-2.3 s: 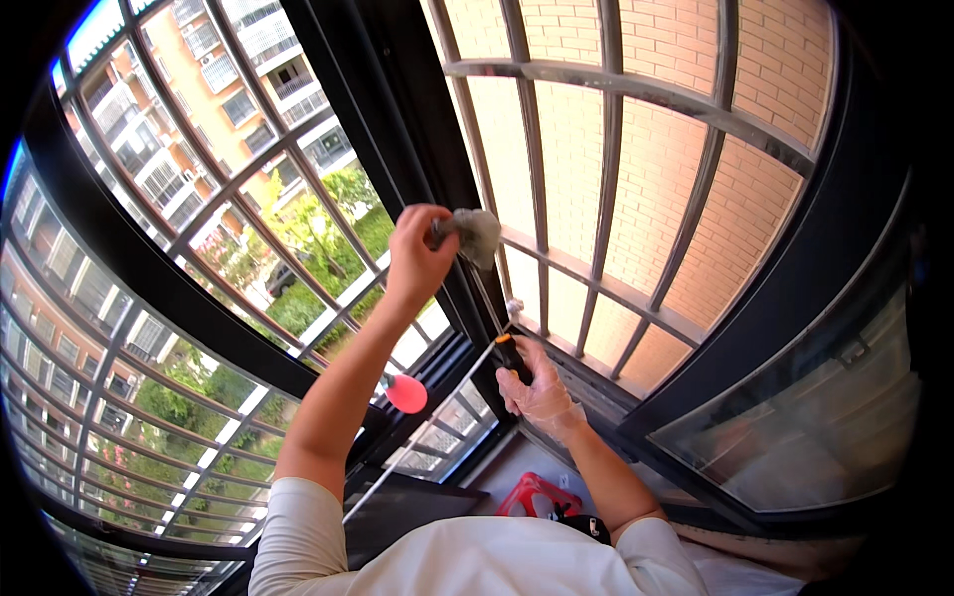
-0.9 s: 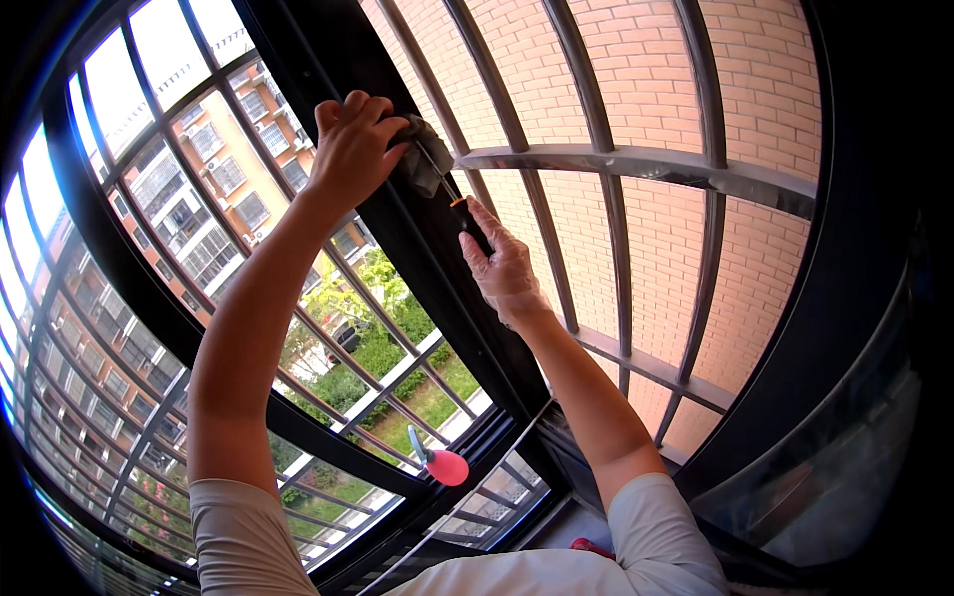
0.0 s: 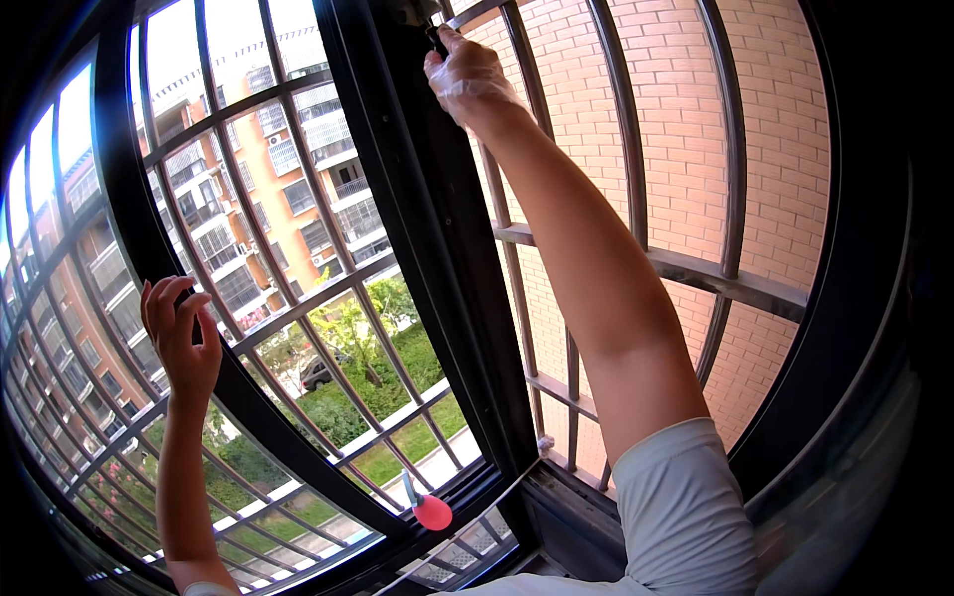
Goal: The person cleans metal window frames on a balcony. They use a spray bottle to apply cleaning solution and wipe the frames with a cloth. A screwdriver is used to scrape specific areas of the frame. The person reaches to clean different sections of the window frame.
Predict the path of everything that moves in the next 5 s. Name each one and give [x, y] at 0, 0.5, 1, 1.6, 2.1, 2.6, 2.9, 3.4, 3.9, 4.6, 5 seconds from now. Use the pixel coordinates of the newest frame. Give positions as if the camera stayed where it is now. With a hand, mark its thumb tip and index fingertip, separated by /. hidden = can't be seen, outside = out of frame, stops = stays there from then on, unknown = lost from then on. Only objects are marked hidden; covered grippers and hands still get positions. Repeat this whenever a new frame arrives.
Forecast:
grey cleaning cloth: [413, 10] [470, 258] [418, 65] outside outside outside outside outside outside outside outside
black and orange screwdriver: [434, 34] [499, 312] [443, 111] outside outside outside outside outside outside outside outside
left hand: [198, 304]/[203, 299] [421, 216]/[377, 176] [437, 163]/[379, 131] [431, 173]/[406, 139] [438, 170]/[414, 134] [443, 172]/[421, 139] [431, 173]/[407, 139] [426, 177]/[404, 141] [437, 172]/[413, 136] stops
right hand: [428, 67]/[442, 40] [494, 330]/[506, 292] [445, 137]/[456, 101] outside outside outside outside outside outside outside outside

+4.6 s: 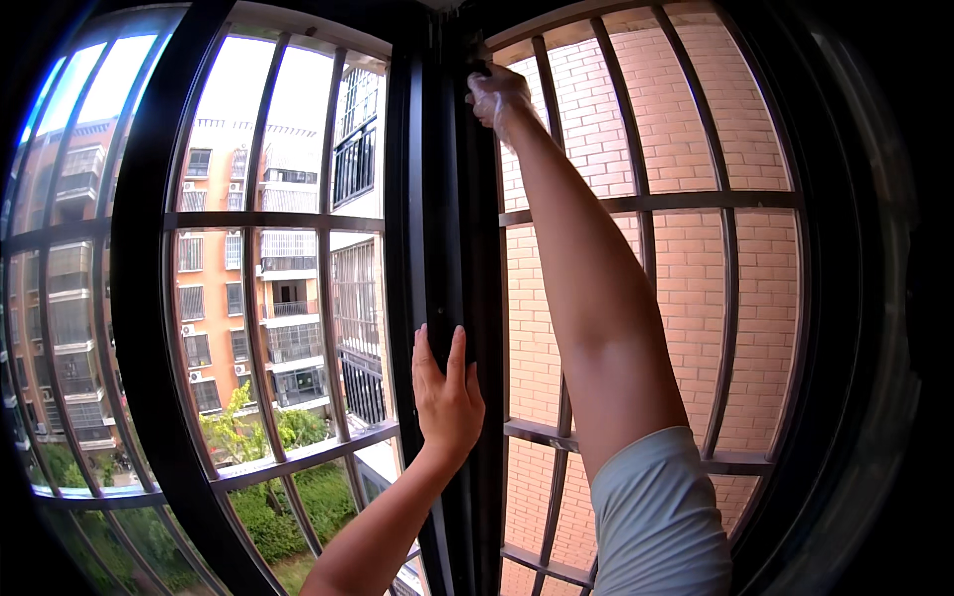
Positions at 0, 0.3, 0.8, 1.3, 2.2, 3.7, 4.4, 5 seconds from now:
grey cleaning cloth: [473, 48] [466, 29] [475, 37] [557, 4] outside outside [507, 26] [483, 42]
black and orange screwdriver: [480, 67] [475, 44] [486, 53] [578, 21] [691, 1] hidden hidden [498, 50]
right hand: [470, 73]/[483, 70] [476, 33]/[474, 41] [487, 45]/[487, 45] [581, 11]/[578, 20] [680, 12]/[700, 0] [629, 37]/[636, 15] [482, 91]/[513, 41] [493, 66]/[495, 40]

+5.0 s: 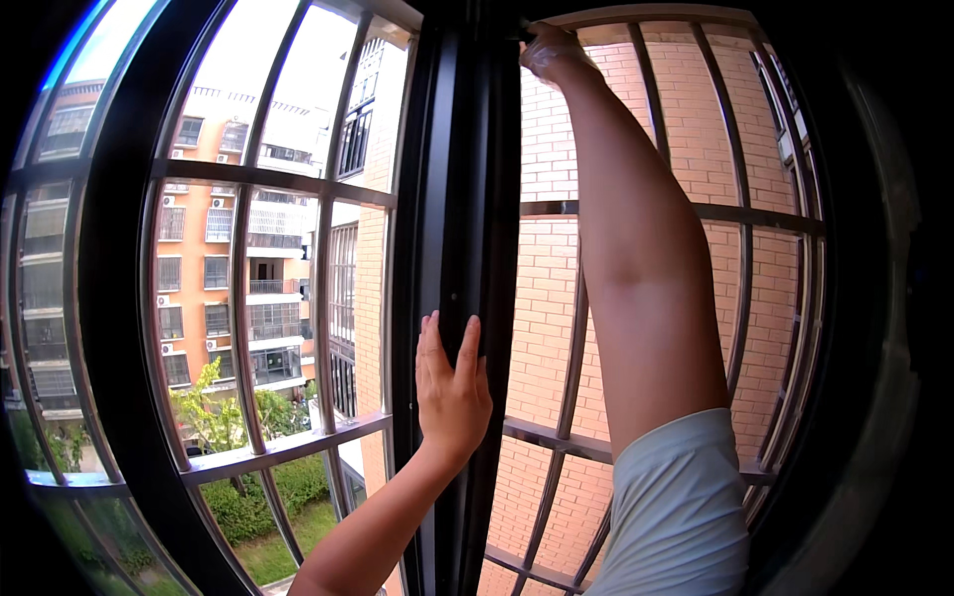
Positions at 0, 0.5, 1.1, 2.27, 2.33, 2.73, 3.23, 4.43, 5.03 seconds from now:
grey cleaning cloth: [514, 27] [506, 47] [504, 28] [502, 41] [504, 40] [502, 28] [506, 47] [516, 31] [509, 126]
black and orange screwdriver: [528, 37] [514, 85] [520, 44] [517, 71] [519, 71] [506, 46] [508, 78] hidden [507, 175]
right hand: [521, 52]/[525, 27] [515, 131]/[524, 93] [516, 58]/[519, 39] [508, 82]/[522, 58] [506, 83]/[521, 58] [498, 65]/[510, 52] [500, 87]/[513, 65] [515, 90]/[520, 55] [507, 204]/[522, 159]

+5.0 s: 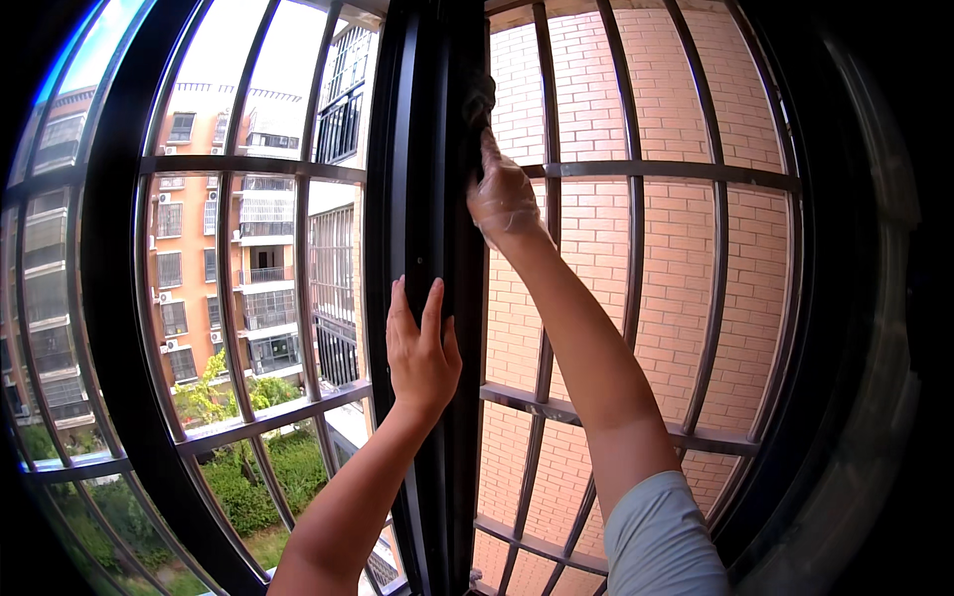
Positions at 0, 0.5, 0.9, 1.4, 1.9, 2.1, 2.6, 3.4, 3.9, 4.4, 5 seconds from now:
grey cleaning cloth: [479, 98] [476, 308] [477, 302] [478, 275] [468, 420] [463, 469] [464, 512] [461, 565] [463, 584] [468, 587] [480, 592]
black and orange screwdriver: [479, 146] [478, 357] [487, 376] [487, 319] [469, 463] [466, 512] [457, 548] outside outside outside outside
left hand: [447, 319]/[441, 281] [451, 327]/[475, 290] [443, 341]/[471, 309] [444, 309]/[473, 268] [446, 430]/[459, 401] [448, 486]/[458, 459] [448, 514]/[461, 496] [452, 579]/[458, 559] [453, 594]/[460, 577] outside/[464, 587] outside/[473, 586]
right hand: [481, 174]/[493, 130] [458, 392]/[481, 350] [476, 410]/[494, 372] [485, 357]/[494, 321] [461, 494]/[482, 457] [460, 541]/[479, 506] [448, 570]/[472, 540] outside/[467, 592] outside outside outside

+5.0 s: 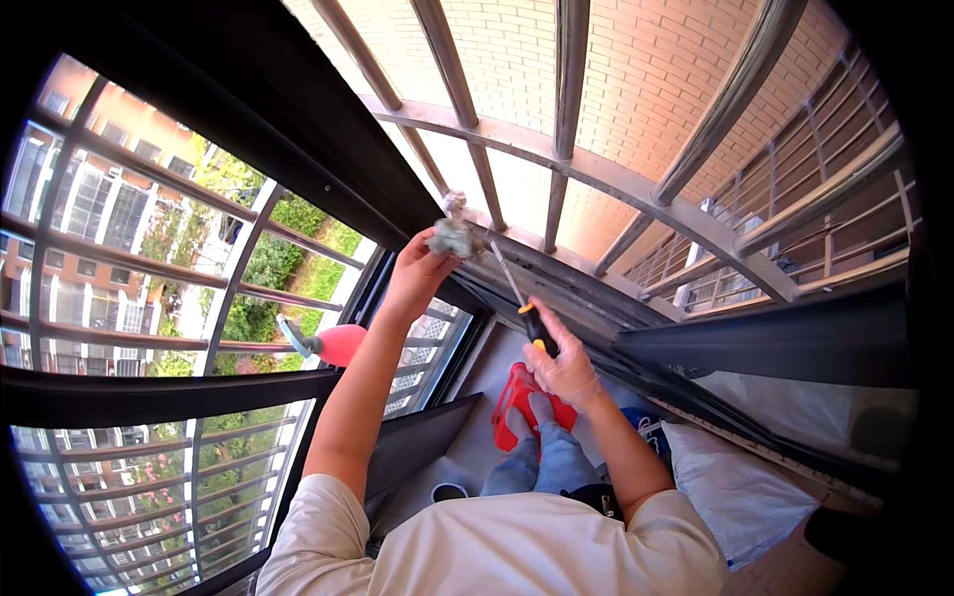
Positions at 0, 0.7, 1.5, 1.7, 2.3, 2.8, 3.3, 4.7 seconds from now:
grey cleaning cloth: [456, 237] [413, 222] [333, 95] [328, 99] [329, 100] [252, 28] hidden hidden
black and orange screwdriver: [528, 311] [493, 310] [406, 174] [405, 173] [388, 173] [330, 81] hidden hidden
left hand: [440, 253]/[444, 229] [402, 232]/[403, 198] [302, 104]/[305, 75] [297, 111]/[300, 91] [301, 129]/[305, 99] [241, 328]/[242, 317] [211, 444]/[219, 438] unknown
right hand: [526, 351]/[532, 299] [506, 351]/[502, 289] [417, 217]/[419, 147] [416, 212]/[415, 143] [405, 215]/[400, 148] [347, 122]/[333, 50] unknown

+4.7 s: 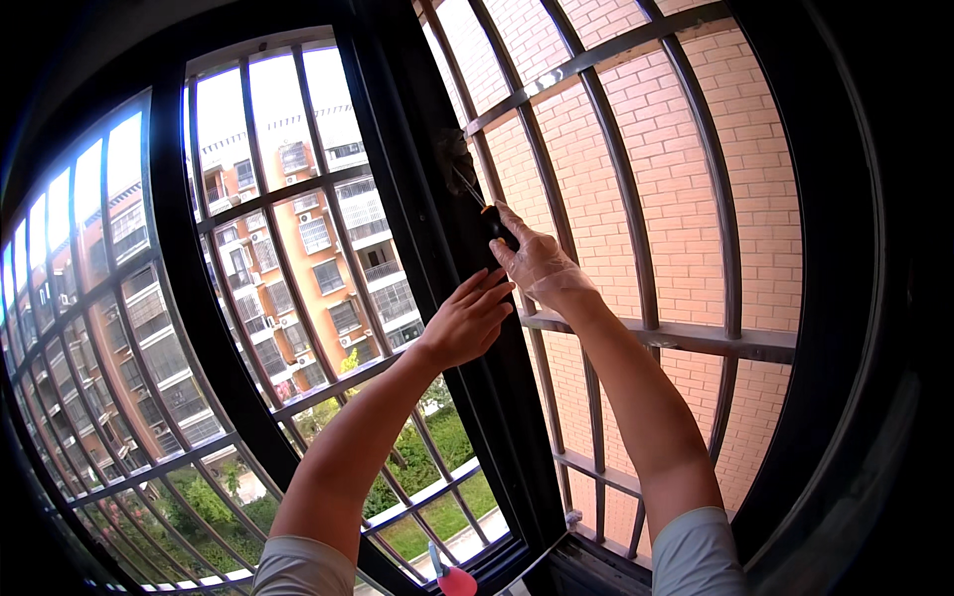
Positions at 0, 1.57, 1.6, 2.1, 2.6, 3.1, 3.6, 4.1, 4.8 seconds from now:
grey cleaning cloth: [453, 158] outside outside [403, 26] outside outside [400, 31] [470, 215] [541, 493]
black and orange screwdriver: [489, 213] [420, 1] [418, 4] [429, 50] [418, 11] [416, 8] [442, 63] [507, 273] [554, 530]
left hand: [497, 321]/[505, 311] [511, 325]/[515, 309] [506, 323]/[512, 308] [479, 311]/[482, 300] [497, 314]/[498, 298] [495, 316]/[494, 300] [486, 310]/[487, 298] [449, 305]/[466, 293] [525, 497]/[525, 487]
right hand: [491, 244]/[499, 201] [413, 14]/outside [417, 20]/outside [431, 74]/[439, 43] [412, 37]/[415, 19] [430, 44]/[419, 19] [452, 92]/[456, 61] [516, 316]/[523, 268] [551, 549]/[562, 518]

